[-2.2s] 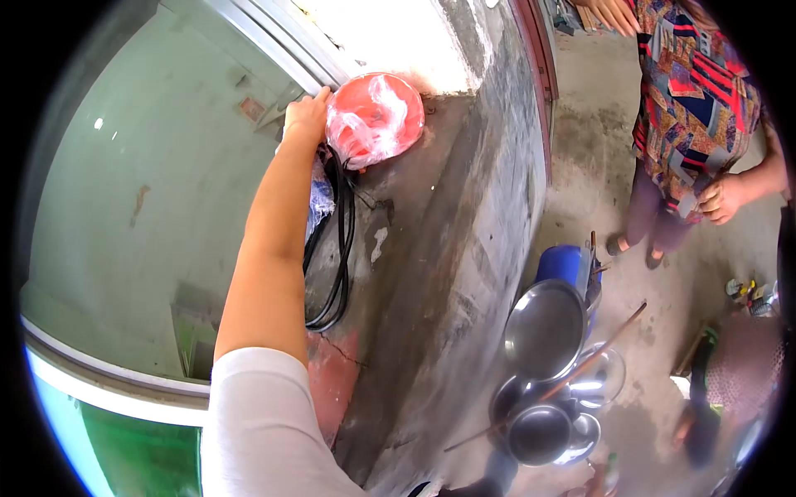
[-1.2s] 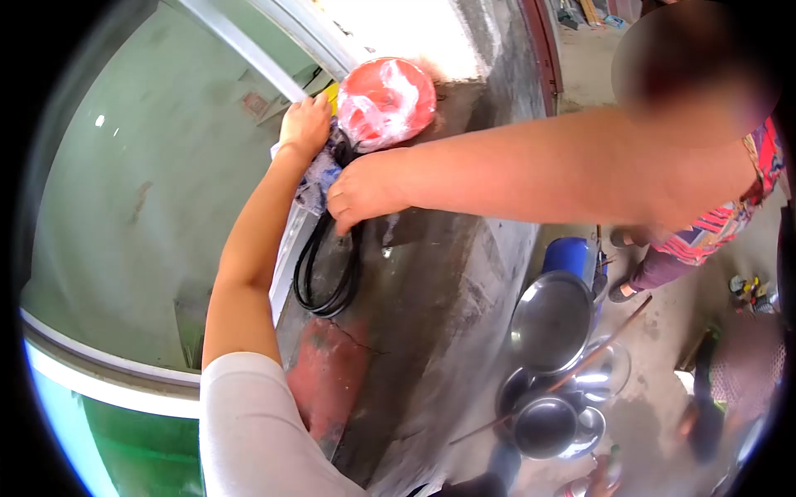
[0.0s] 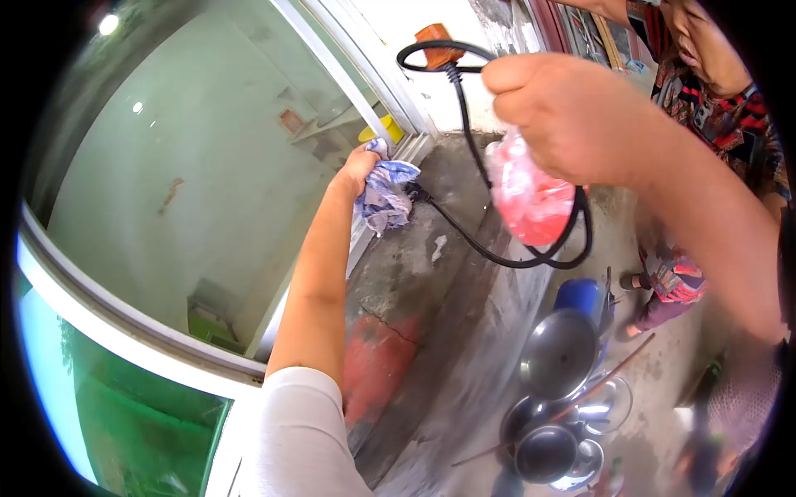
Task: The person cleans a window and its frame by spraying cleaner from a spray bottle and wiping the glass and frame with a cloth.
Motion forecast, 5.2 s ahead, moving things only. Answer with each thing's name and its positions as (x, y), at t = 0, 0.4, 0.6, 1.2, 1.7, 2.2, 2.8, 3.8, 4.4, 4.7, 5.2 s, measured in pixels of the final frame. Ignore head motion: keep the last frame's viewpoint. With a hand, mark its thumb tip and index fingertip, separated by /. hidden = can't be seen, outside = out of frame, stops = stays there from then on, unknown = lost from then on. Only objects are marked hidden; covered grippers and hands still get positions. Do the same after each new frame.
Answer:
blue and white cloth: (387, 193) (396, 186) (395, 184) (420, 163) (196, 403) outside outside outside stops
white spray bottle with green nozzle: hidden hidden hidden hidden outside outside outside (417, 298) (455, 187) (455, 176) (432, 197)
sliding window screen with metal frame: (199, 180) (211, 176) (217, 175) (219, 202) (162, 306) stops
left hand: (379, 155)/(387, 140) (391, 144)/(394, 132) (391, 141)/(394, 131) (404, 123)/(393, 112) (208, 337)/(197, 299) outside outside outside unknown
right hand: (555, 146)/(554, 122) (600, 475)/(612, 471) (595, 469)/(603, 467) (603, 463)/(614, 457) (558, 460)/(566, 450) outside/(444, 489) outside (322, 226)/(359, 224) (378, 130)/(405, 137) (381, 117)/(410, 133) (345, 146)/(376, 152)

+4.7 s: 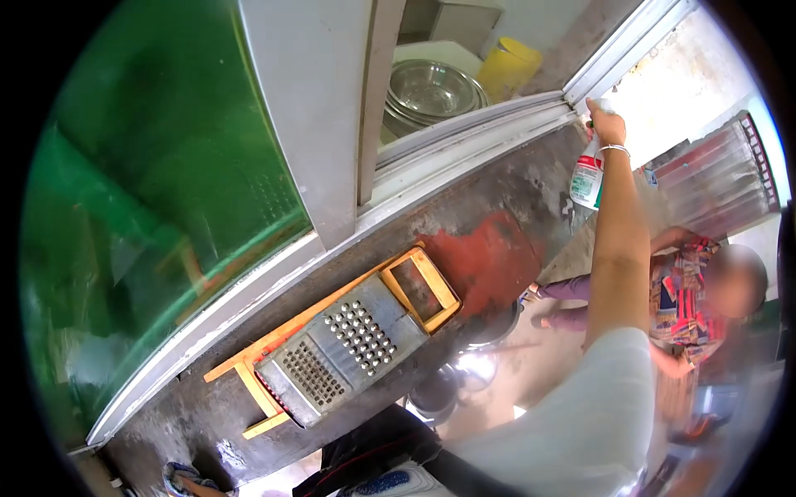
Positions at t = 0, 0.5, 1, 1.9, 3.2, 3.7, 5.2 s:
blue and white cloth: (187, 478) (187, 477) (186, 474) (137, 468) (132, 480) (128, 469) (131, 473)
white spray bottle with green nozzle: (588, 168) (590, 175) (498, 264) (503, 423) (459, 471) (482, 390) (539, 124)
left hand: (176, 477)/(166, 474) (175, 473)/(164, 469) (179, 471)/(164, 466) (86, 442)/(79, 431) unknown
right hand: (585, 96)/(588, 121) (577, 97)/(579, 116) (419, 205)/(431, 196) (519, 365)/(505, 338) (458, 418)/(449, 360) (475, 267)/(471, 207) (556, 38)/(584, 62)

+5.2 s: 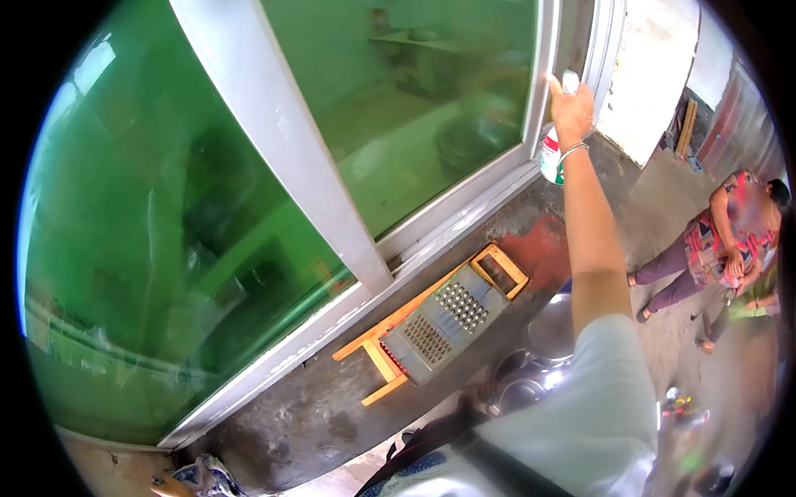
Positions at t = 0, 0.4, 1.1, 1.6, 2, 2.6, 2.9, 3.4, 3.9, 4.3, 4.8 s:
blue and white cloth: (205, 477) (209, 486) (238, 466) (259, 473) (254, 486) (250, 496) (250, 495) (254, 492) stops
white spray bottle with green nozzle: (556, 143) (582, 140) (602, 194) (683, 131) (684, 330) hidden hidden (659, 371) (625, 349) (646, 299) (603, 354)
green glass sliding window pane: (404, 112) (452, 86) outside stops
left hand: (154, 466)/(150, 472) (160, 473)/(151, 473) (201, 450)/(194, 448) (237, 457)/(229, 456) (245, 468)/(237, 466) (251, 477)/(243, 475) (251, 476)/(242, 473) (253, 473)/(244, 470) (252, 470)/(243, 466) stops
right hand: (547, 74)/(573, 84) (582, 77)/(598, 87) (591, 112)/(584, 110) (701, 30)/(687, 43) (738, 201)/(710, 165) unknown

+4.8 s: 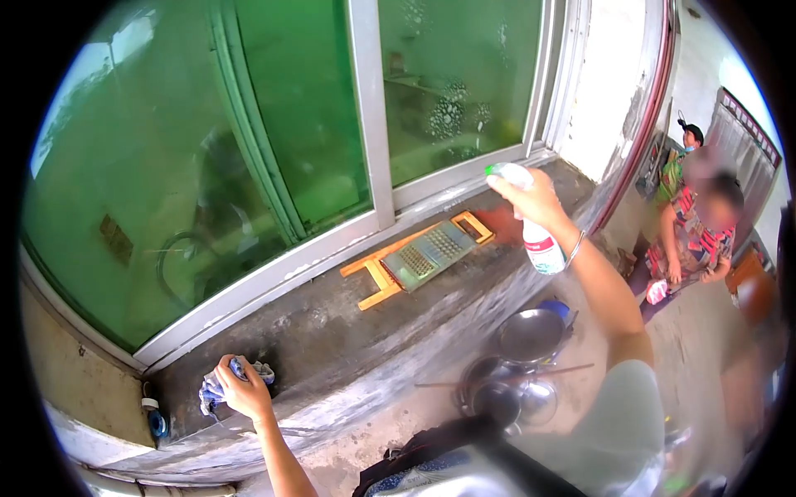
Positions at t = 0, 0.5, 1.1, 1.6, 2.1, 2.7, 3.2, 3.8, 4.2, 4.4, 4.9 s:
blue and white cloth: (233, 383) (224, 387) (221, 389) (223, 390) (171, 379) (164, 325) (217, 280) (387, 228) (402, 255) (377, 253) (384, 264)
white spray bottle with green nozzle: (539, 232) (480, 223) (356, 47) (465, 164) (499, 237) (477, 215) (516, 212) (430, 152) (365, 187) (345, 214) (340, 230)
green glass sliding window pane: (423, 93) (423, 93) (423, 93) (423, 93) (423, 93) (423, 93) (423, 93) (423, 93) (423, 93) (423, 93) (441, 89)
left hand: (239, 356)/(230, 353) (238, 361)/(229, 356) (238, 362)/(226, 358) (232, 363)/(221, 357) (114, 337)/(98, 341) (123, 282)/(117, 276) (190, 238)/(185, 230) (397, 222)/(369, 184) (378, 211)/(346, 193) (340, 210)/(317, 199) (334, 216)/(306, 213)
right hand: (493, 174)/(499, 177) (433, 146)/(431, 147) outside (411, 86)/(412, 89) (462, 173)/(457, 171) (463, 155)/(465, 158) (513, 158)/(511, 164) (402, 133)/(402, 120) (402, 181)/(405, 143) (502, 118)/(503, 119) (532, 123)/(536, 123)

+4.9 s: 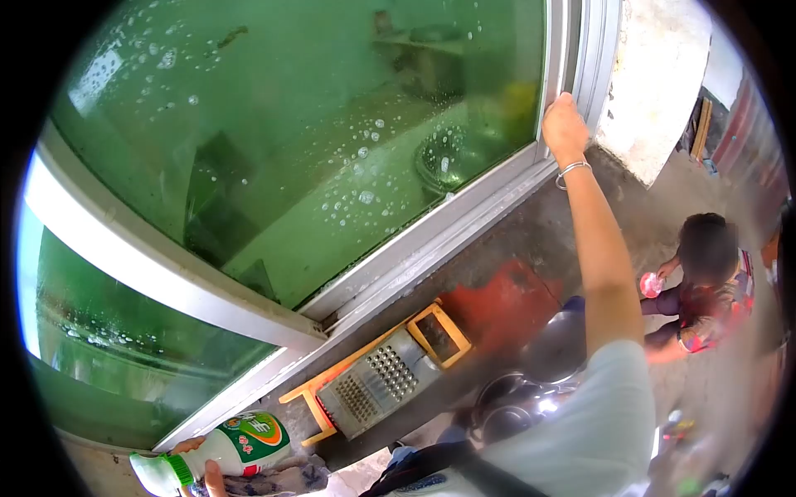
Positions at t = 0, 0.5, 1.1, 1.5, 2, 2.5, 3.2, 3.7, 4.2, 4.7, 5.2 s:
blue and white cloth: (284, 478) (312, 459) (349, 496) outside outside outside (412, 445) (414, 444) (414, 445) (415, 448) (412, 442)
white spray bottle with green nozzle: (224, 452) (239, 435) (264, 477) (316, 493) outside (527, 458) (640, 155) (645, 152) (642, 192) (658, 97) (688, 30)
green glass sliding window pane: (298, 137) (326, 132) (335, 132) (332, 83) stops
left hand: (205, 458)/(187, 438) (219, 448)/(198, 424) (233, 482)/(206, 450) outside/(255, 468) outside (462, 476)/(453, 465) (404, 422)/(402, 422) (401, 421)/(401, 421) (404, 421)/(402, 421) (404, 423)/(401, 423) (410, 428)/(398, 419)
right hand: (553, 103)/(560, 101) (560, 97)/(569, 93) (566, 99)/(569, 113) (663, 335)/(651, 347) outside (568, 421)/(569, 398) (633, 59)/(633, 87) (633, 58)/(636, 86) (615, 105)/(628, 137) outside/(648, 29) unknown

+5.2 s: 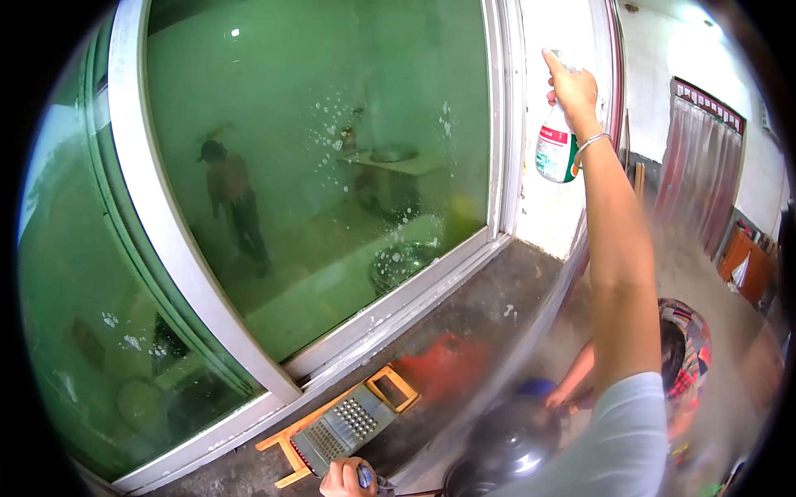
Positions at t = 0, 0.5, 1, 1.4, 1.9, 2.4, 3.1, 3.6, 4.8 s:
blue and white cloth: (371, 480) (371, 480) (372, 481) (373, 484) (374, 481) (374, 483) (373, 481) (371, 483) outside
white spray bottle with green nozzle: (558, 134) (572, 139) (581, 161) (581, 214) (582, 256) (574, 247) (549, 271) (567, 94) (283, 308)
left hand: (368, 468)/(358, 459) (363, 463)/(360, 463) (364, 463)/(360, 462) (362, 463)/(360, 461) (365, 464)/(361, 460) (367, 467)/(363, 461) (371, 470)/(364, 463) (371, 471)/(363, 466) outside
right hand: (542, 50)/(553, 73) (559, 52)/(569, 79) (563, 77)/(576, 102) (556, 136)/(567, 158) (550, 187)/(563, 212) (544, 174)/(559, 195) (527, 185)/(535, 205) outside/(560, 25) (152, 126)/(205, 149)

